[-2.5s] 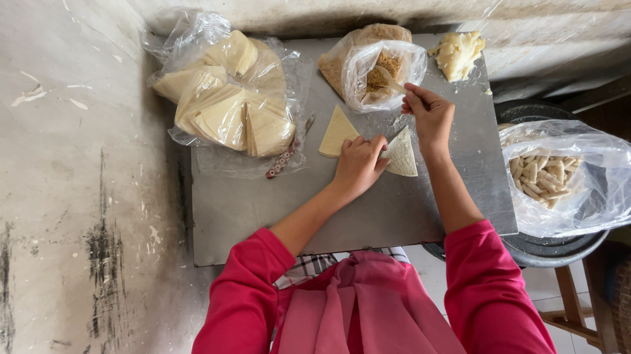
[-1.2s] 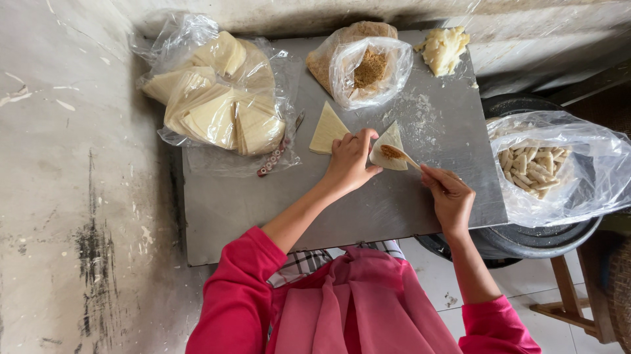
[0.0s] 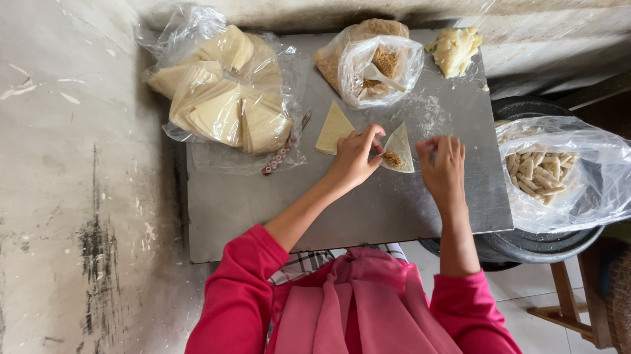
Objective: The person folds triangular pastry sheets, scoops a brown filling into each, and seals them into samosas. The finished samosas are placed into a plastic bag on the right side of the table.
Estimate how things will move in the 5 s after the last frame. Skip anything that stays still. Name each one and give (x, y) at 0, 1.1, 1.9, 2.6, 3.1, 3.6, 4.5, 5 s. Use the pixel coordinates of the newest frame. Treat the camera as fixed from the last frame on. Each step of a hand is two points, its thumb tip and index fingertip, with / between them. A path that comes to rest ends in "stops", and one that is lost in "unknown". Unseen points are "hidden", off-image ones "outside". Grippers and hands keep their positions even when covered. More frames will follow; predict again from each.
triangular pastry sheet (samosa roll): (397, 153) (398, 144) (398, 143) (394, 145) (393, 139) (396, 142) (395, 139) (400, 137)
left hand: (380, 159)/(381, 137) (388, 151)/(386, 149) (390, 154)/(384, 150) (386, 153)/(384, 149) (386, 140)/(377, 138) (391, 146)/(384, 143) (390, 139)/(386, 135) (390, 128)/(382, 127)
right hand: (417, 143)/(428, 145) (402, 155)/(412, 141) (401, 154)/(406, 152) (393, 163)/(400, 154) (398, 145)/(401, 143) (398, 148)/(402, 145) (399, 145)/(403, 141) (411, 142)/(409, 132)

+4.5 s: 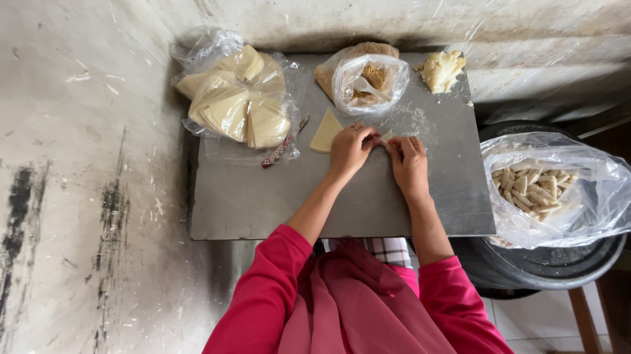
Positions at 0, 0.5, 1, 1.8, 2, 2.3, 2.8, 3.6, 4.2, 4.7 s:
triangular pastry sheet: (326, 134) (326, 134) (326, 134) (326, 134) (331, 137) (342, 128) (373, 145) stops
left hand: (380, 139)/(376, 136) (382, 131)/(374, 130) (359, 141)/(354, 135) (316, 156)/(307, 146) (316, 154)/(315, 145) (314, 155)/(310, 144) (316, 147)/(313, 144) (315, 156)/(317, 146) (318, 155)/(316, 145) (317, 154)/(306, 139)
right hand: (388, 146)/(392, 142) (399, 143)/(397, 134) (413, 137)/(399, 113) (501, 156)/(507, 149) (356, 153)/(354, 144) (348, 127)/(348, 125) (366, 150)/(366, 137) (392, 147)/(377, 140) (377, 170)/(374, 151) (328, 154)/(327, 145)

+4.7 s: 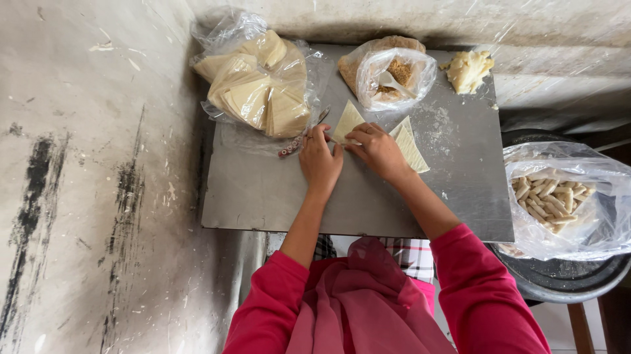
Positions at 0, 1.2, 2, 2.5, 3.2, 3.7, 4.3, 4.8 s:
triangular pastry sheet: (348, 124) (406, 157) (415, 158) stops
triangular pastry sheet: hidden (347, 131) (405, 163) (407, 176) (440, 167) (440, 166) (404, 174) (404, 174)
left hand: (338, 145)/(329, 128) (338, 138)/(329, 134) (397, 160)/(388, 152) (394, 180)/(390, 171) (400, 187)/(396, 171) (400, 187)/(395, 175) (391, 179)/(385, 163) (389, 176)/(386, 164)
right hand: (351, 145)/(350, 136) (428, 175)/(407, 159) (415, 154)/(424, 137) (422, 169)/(438, 153) (458, 165)/(484, 154) (458, 161)/(489, 150) (417, 169)/(431, 150) (420, 169)/(436, 151)

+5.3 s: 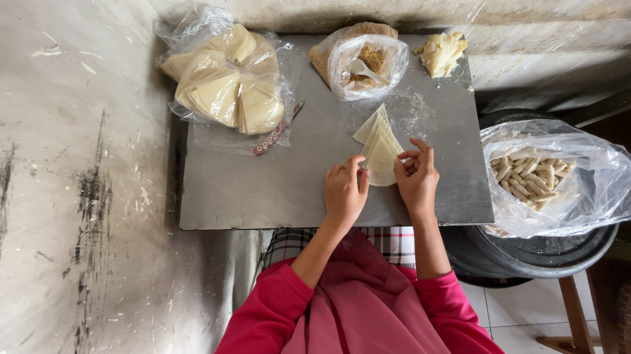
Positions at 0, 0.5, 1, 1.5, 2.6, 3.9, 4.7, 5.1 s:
left hand: (368, 170)/(362, 158) (375, 168)/(362, 155) (376, 167)/(363, 155) (376, 166)/(365, 157) (388, 175)/(373, 143) (380, 176)/(366, 145) stops
right hand: (399, 161)/(413, 140) (425, 141)/(442, 124) (464, 77)/(452, 44) (460, 79)/(443, 65) (429, 126)/(415, 111) (419, 132)/(378, 148) (424, 119)/(390, 104) (389, 134)/(368, 110)

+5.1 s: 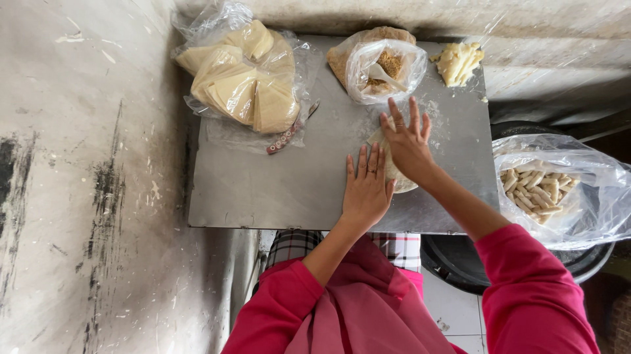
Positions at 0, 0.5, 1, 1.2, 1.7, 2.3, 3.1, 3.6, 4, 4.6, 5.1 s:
small plastic spoon: (384, 76) (384, 76) (384, 76) (384, 76) (384, 76) (386, 75) (394, 69) (403, 58) (382, 73) (403, 66) (399, 71)
right hand: (402, 140)/(383, 115) (423, 146)/(402, 118) (413, 141)/(388, 121) (429, 146)/(402, 122) (435, 165)/(407, 151) (402, 95)/(396, 80) (410, 79)/(408, 72) (417, 72)/(410, 62) (402, 87)/(391, 80) (425, 76)/(419, 70) (419, 77)/(414, 73)

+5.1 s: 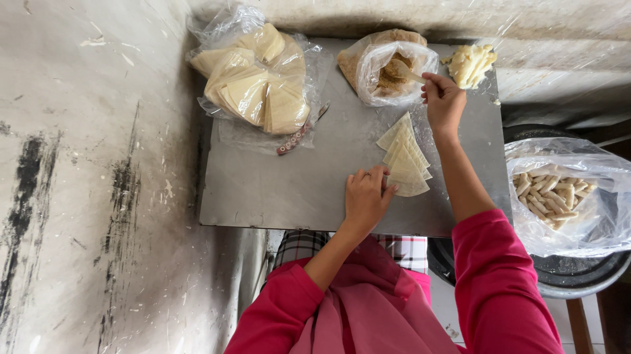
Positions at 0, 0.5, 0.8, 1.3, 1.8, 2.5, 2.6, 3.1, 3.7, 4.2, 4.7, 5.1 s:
small plastic spoon: (408, 74) (407, 74) (416, 85) (423, 176) (423, 185) (421, 96) (411, 81) (402, 79) stops
triangular pastry sheet: (407, 162) (407, 162) (407, 162) (407, 162) (407, 162) (407, 162) (407, 162) (407, 162) (407, 162) (407, 162) (411, 186) (411, 187)
triangular pastry sheet: (408, 178) (408, 178) (408, 178) (408, 182) (406, 183) (407, 181) (407, 179) (410, 179) (405, 174) (403, 170) (397, 194) (397, 197)
left hand: (396, 186)/(387, 174) (395, 185)/(387, 172) (394, 186)/(388, 174) (391, 185)/(386, 175) (390, 184)/(384, 174) (389, 192)/(386, 172) (389, 191)/(387, 171) (398, 199)/(395, 180) (395, 184)/(394, 183) (393, 179)/(393, 179) (391, 208)/(386, 208) (391, 213)/(388, 211)
right hand: (429, 80)/(424, 75) (427, 83)/(423, 77) (440, 97)/(435, 90) (449, 187)/(445, 179) (455, 195)/(449, 189) (453, 104)/(447, 98) (434, 91)/(431, 81) (425, 191)/(439, 185) (409, 190)/(416, 178) (411, 182)/(414, 176) (405, 211)/(408, 208) (402, 215)/(403, 210)

